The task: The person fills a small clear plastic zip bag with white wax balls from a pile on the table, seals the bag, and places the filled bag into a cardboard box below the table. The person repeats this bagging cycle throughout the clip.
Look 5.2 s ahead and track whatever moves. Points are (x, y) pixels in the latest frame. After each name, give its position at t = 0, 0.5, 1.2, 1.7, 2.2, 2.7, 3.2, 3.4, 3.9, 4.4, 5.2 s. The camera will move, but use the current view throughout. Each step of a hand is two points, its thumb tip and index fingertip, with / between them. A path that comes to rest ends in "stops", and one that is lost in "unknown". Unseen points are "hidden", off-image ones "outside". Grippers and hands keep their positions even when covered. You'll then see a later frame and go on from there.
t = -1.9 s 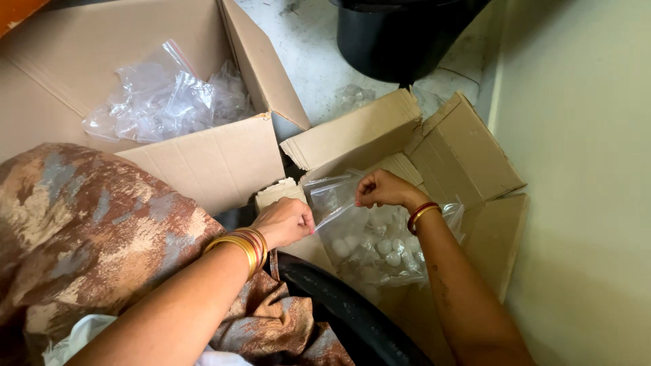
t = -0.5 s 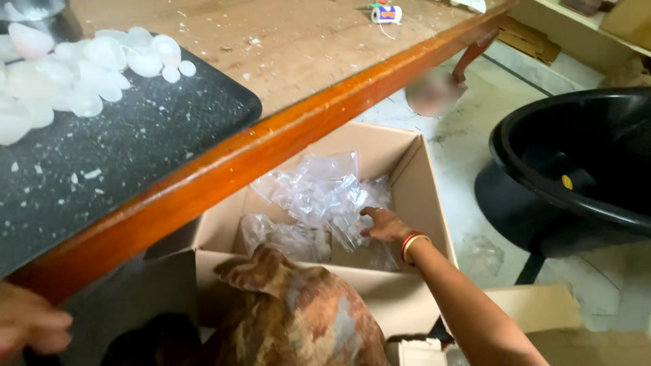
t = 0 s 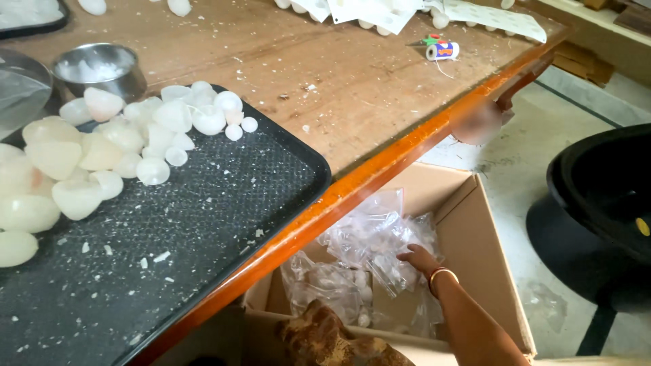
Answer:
small clear zip bag: (392, 266) (371, 214) (201, 208) (149, 205) (132, 198) (132, 192) (136, 193) (141, 192) (133, 192) (150, 207) (148, 208)
pinkish white wax ball: hidden (62, 294) (62, 294) (62, 294) (215, 237) (221, 240) (225, 231) (231, 224) hidden hidden hidden
white wax ball: hidden hidden hidden hidden hidden hidden hidden hidden hidden (244, 146) (196, 172)
right hand: (398, 256)/(407, 246) (392, 200)/(390, 195) (227, 151)/(223, 142) (207, 160)/(204, 139) (175, 249)/(165, 222) (184, 222)/(137, 211) (178, 211)/(151, 201) (178, 199)/(162, 204) (176, 216)/(162, 181) (233, 163)/(229, 146) (200, 185)/(192, 165)

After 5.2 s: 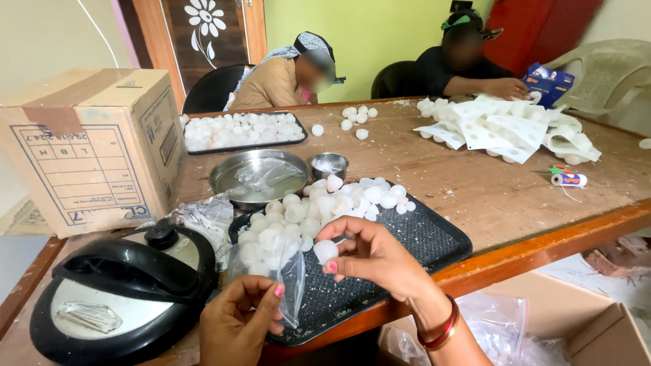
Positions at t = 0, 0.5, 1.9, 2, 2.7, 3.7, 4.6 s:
small clear zip bag: (269, 274) (267, 271) (291, 282) (290, 279) (286, 281) (288, 281) (287, 286)
white wax ball: (325, 251) (285, 279) hidden hidden hidden hidden hidden
white wax ball: hidden hidden (316, 259) (317, 249) hidden hidden (292, 279)
left hand: (279, 290)/(276, 288) (279, 290)/(279, 288) (276, 287)/(277, 286) (275, 285)/(276, 285) (270, 282)/(272, 284) stops
right hand: (329, 265)/(321, 242) (291, 295)/(286, 271) (323, 266)/(325, 260) (323, 260)/(324, 252) (324, 259)/(311, 252) (307, 282)/(304, 262) (300, 300)/(300, 281)

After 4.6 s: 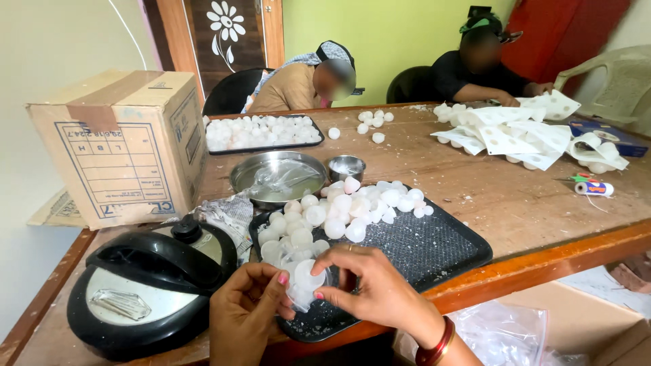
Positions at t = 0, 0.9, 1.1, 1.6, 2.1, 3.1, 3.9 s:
small clear zip bag: (303, 282) (390, 263) (393, 266) (364, 264) (372, 249) (373, 254) (371, 256)
pinkish white wax ball: (301, 297) (408, 283) (403, 281) (363, 287) (375, 277) (365, 276) (361, 274)
white wax ball: hidden hidden hidden (378, 287) (392, 263) (386, 269) (382, 270)
white wax ball: (308, 274) (399, 265) (392, 260) (367, 263) (381, 252) (375, 255) (375, 256)
left hand: (281, 276)/(284, 277) (356, 195)/(353, 196) (383, 229)/(375, 213) (352, 214)/(349, 207) (348, 222)/(346, 213) (356, 231)/(354, 228) (371, 233)/(366, 226)
right hand: (316, 295)/(315, 276) (384, 235)/(388, 229) (389, 233)/(393, 226) (394, 240)/(397, 231) (402, 220)/(405, 215) (403, 227)/(402, 219) (395, 232)/(393, 227)

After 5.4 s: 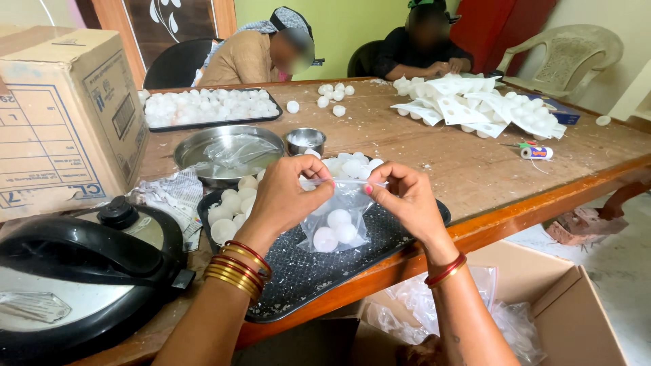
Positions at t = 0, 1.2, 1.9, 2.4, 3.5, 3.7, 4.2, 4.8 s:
right hand: (369, 189)/(370, 186) (365, 189)/(365, 186) (357, 192)/(358, 185) stops

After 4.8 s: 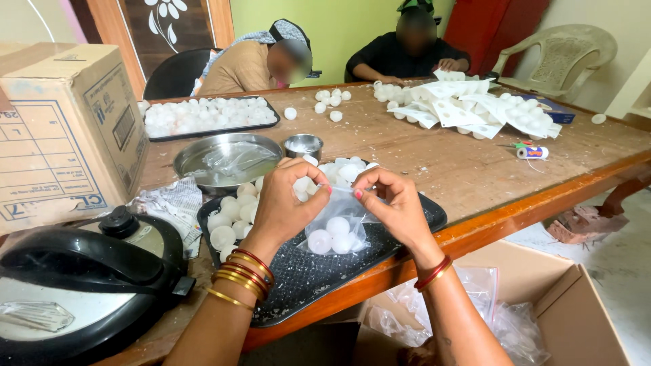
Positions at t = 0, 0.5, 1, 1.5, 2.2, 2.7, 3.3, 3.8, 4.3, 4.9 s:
right hand: (358, 195)/(358, 193) (354, 195)/(356, 191) (351, 198)/(352, 194) (351, 197)/(352, 194) (356, 196)/(358, 194) (360, 198)/(362, 196) (363, 200)/(364, 197) (369, 202)/(369, 198) (373, 203)/(374, 200) (382, 204)/(387, 203)

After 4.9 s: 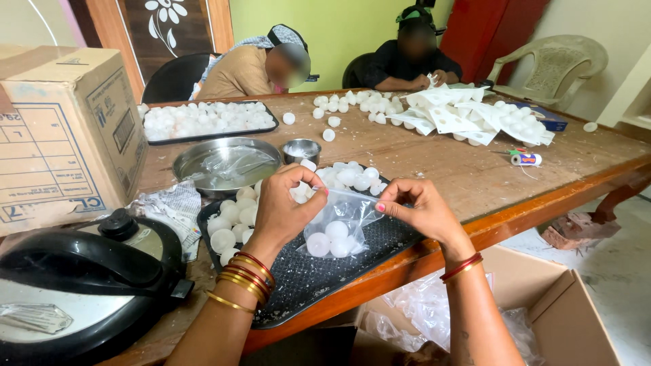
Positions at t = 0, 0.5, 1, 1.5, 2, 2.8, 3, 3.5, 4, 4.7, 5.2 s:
right hand: (379, 208)/(383, 206) (383, 214)/(386, 212) (378, 212)/(380, 206) (377, 211)/(379, 207) (379, 209)/(381, 207) (378, 210)/(380, 208) (377, 210)/(379, 207) (363, 204)/(364, 201) (362, 204)/(362, 202) (354, 204)/(354, 200) (363, 208)/(363, 204)

